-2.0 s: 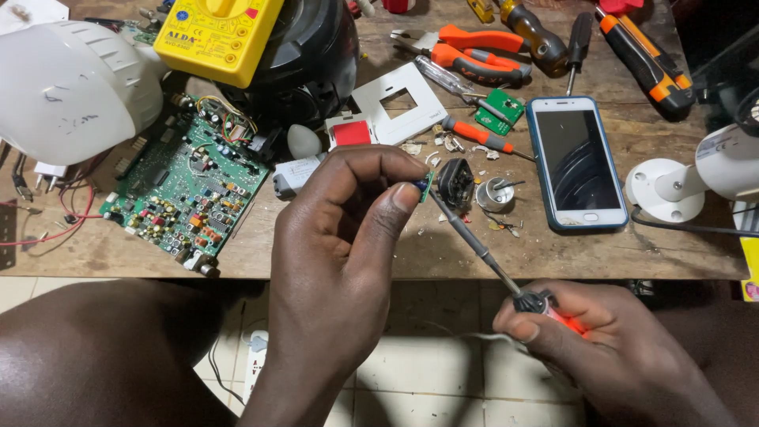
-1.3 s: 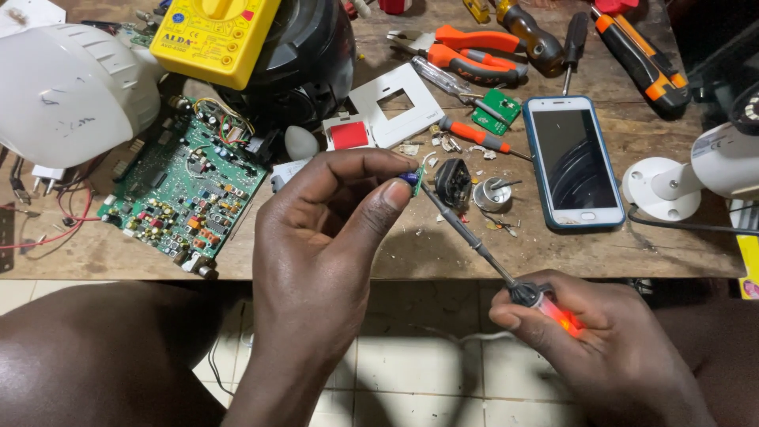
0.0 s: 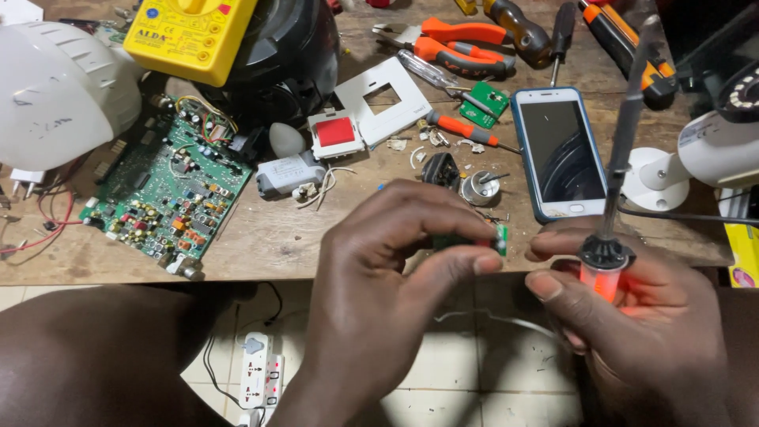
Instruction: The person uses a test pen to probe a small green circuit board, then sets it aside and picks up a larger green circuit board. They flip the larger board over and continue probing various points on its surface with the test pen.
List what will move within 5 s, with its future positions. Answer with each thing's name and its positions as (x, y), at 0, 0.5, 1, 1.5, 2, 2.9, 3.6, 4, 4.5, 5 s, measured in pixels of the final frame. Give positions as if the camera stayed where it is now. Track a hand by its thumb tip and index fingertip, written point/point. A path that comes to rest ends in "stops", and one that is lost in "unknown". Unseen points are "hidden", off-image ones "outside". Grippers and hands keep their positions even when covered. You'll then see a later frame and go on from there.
small green circuit board with blue and red components: (489, 241) (497, 264) (496, 267) (505, 278) (515, 276) (501, 249) (389, 192) (386, 189) stops
soldering iron with translucent light-up handle: (606, 247) (583, 255) (588, 256) (592, 265) (604, 250) (601, 230) (506, 263) stops
left hand: (497, 251)/(491, 240) (511, 282)/(506, 271) (512, 278)/(499, 253) (525, 299)/(494, 277) (526, 291)/(508, 271) (496, 262)/(505, 237) (370, 190)/(375, 171) (372, 188)/(377, 164) (374, 185)/(375, 155) (371, 185)/(375, 153)
right hand: (537, 279)/(542, 254) (535, 275)/(528, 278) (528, 280)/(536, 258) (539, 285)/(543, 263) (552, 272)/(548, 264) (538, 274)/(539, 255) (515, 295)/(554, 336) (512, 299)/(550, 327) (514, 299)/(545, 329) (510, 306)/(522, 282)

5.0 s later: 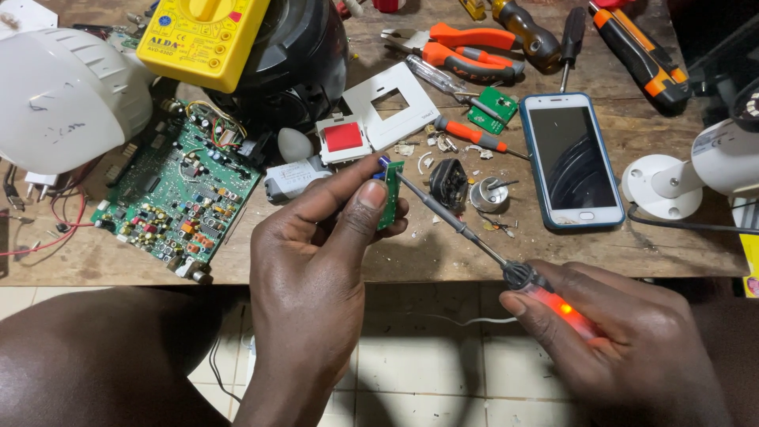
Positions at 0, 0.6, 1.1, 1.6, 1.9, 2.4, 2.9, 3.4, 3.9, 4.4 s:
soldering iron with translucent light-up handle: (514, 270) (521, 264) (523, 266) (515, 272) (510, 269) (525, 261) stops
left hand: (378, 187)/(383, 155) (376, 190)/(382, 155) (377, 191)/(387, 158) (375, 194)/(387, 159) (376, 189)/(386, 162) (370, 185)/(386, 162) (381, 193)/(394, 171) (384, 190)/(397, 168) (385, 191)/(398, 168) (388, 198)/(392, 167)
right hand: (517, 310)/(529, 286) (529, 289)/(533, 269) (529, 296)/(537, 268) (522, 306)/(530, 287) (520, 313)/(520, 287) (527, 295)/(531, 279) (531, 294)/(530, 268) (530, 289)/(529, 266) (534, 290)/(532, 264) (529, 295)/(539, 256)

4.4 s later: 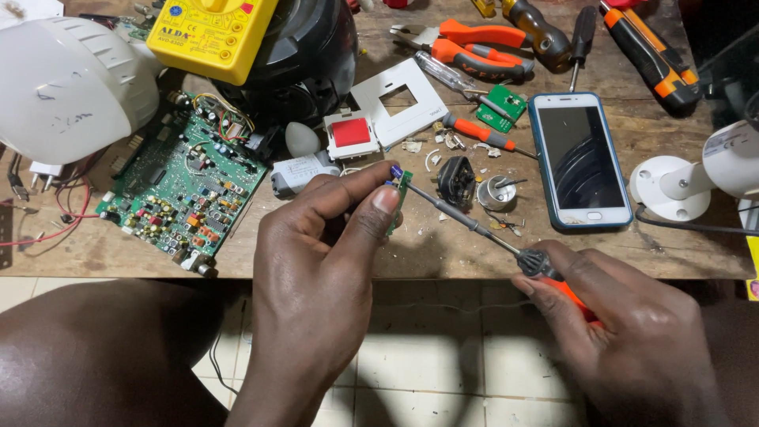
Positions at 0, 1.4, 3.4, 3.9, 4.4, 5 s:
small green circuit board with blue and red components: (402, 187) (399, 186) (520, 245) (511, 237) (500, 228) (419, 168)
soldering iron with translucent light-up handle: (528, 260) (504, 270) (569, 226) (559, 215) (547, 201) (470, 143)
right hand: (531, 295)/(542, 255) (514, 309)/(506, 287) (547, 282)/(525, 279) unknown

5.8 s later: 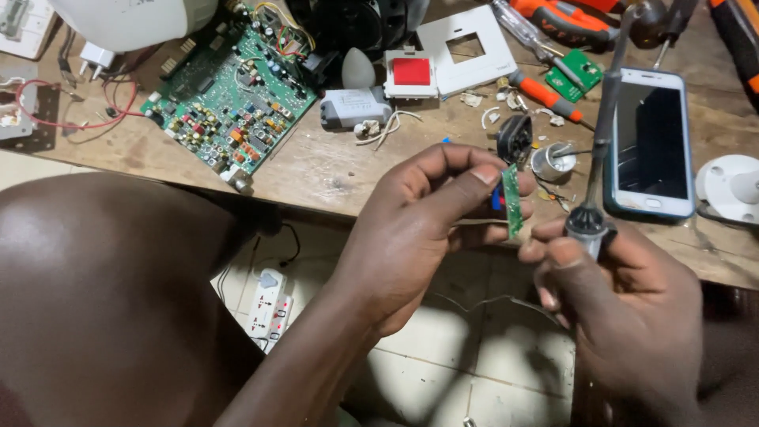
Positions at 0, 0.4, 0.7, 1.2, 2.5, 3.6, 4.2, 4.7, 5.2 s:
small green circuit board with blue and red components: (510, 200) (413, 176) (415, 164) (432, 165) (431, 156) (536, 237) (542, 238) (548, 235) (538, 248)
soldering iron with translucent light-up handle: (588, 221) (551, 240) (544, 246) (552, 241) (534, 250) (592, 216) (586, 221) (598, 217) (589, 228)
left hand: (493, 172)/(499, 173) (395, 144)/(415, 146) (406, 162)/(413, 126) (423, 175)/(426, 129) (435, 176)/(431, 147) (550, 266)/(528, 254) (693, 333)/(694, 333) (509, 221)/(519, 204) (518, 218)/(535, 214)
right hand: (560, 239)/(544, 232) (544, 267)/(548, 249) (532, 265)/(543, 244) (546, 254)/(550, 236) (528, 278)/(535, 253) (553, 271)/(548, 251) (550, 265)/(542, 254) (569, 268)/(540, 258) (550, 274)/(531, 272)

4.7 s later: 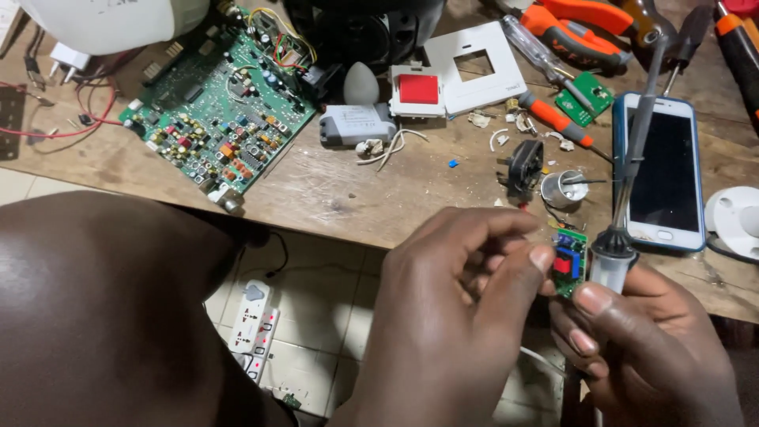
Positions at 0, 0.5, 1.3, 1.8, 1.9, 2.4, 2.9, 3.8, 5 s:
small green circuit board with blue and red components: (568, 261) (555, 271) (543, 250) (589, 285) (593, 286) (591, 281) (580, 267) (472, 191) (480, 182)
soldering iron with translucent light-up handle: (614, 240) (603, 250) (638, 263) (664, 294) (673, 289) (675, 280) (656, 287) (585, 276) (591, 281)
left hand: (538, 251)/(544, 231) (540, 244)/(558, 240) (521, 216)/(536, 207) (554, 260)/(572, 254) (560, 264)/(576, 258) (557, 257)/(569, 254) (557, 261)/(556, 237) (462, 196)/(466, 155) (468, 204)/(479, 148)
right hand: (584, 292)/(551, 279) (562, 296)/(542, 293) (580, 317)/(575, 274) (564, 313)/(577, 292) (573, 310)/(575, 293) (582, 303)/(579, 291) (574, 280)/(585, 271) (588, 302)/(583, 283) (594, 303)/(593, 280)

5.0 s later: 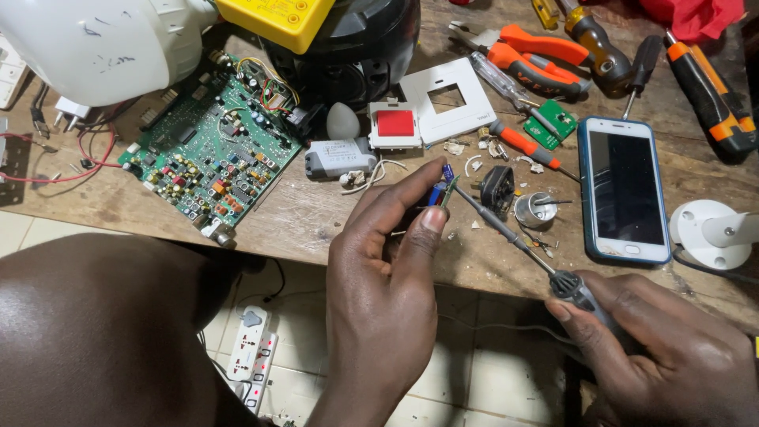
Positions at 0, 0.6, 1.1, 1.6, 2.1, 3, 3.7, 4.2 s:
small green circuit board with blue and red components: (444, 192) (448, 197) (451, 200) (453, 209) (456, 204) (478, 198) stops
soldering iron with translucent light-up handle: (561, 281) (561, 289) (559, 296) (562, 287) (568, 290) (569, 310) (576, 315) (567, 318)
left hand: (434, 213)/(442, 162) (440, 217)/(448, 164) (445, 220)/(454, 168) (445, 216)/(448, 173) (450, 213)/(442, 172) (480, 217)/(456, 183) (480, 215)/(470, 173) (474, 214)/(465, 173)
right hand: (565, 302)/(563, 280) (559, 315)/(557, 291) (559, 326)/(551, 299) (568, 314)/(567, 291) (574, 312)/(560, 318) (586, 315)/(542, 349) (594, 320)/(553, 357) (585, 328)/(551, 368)

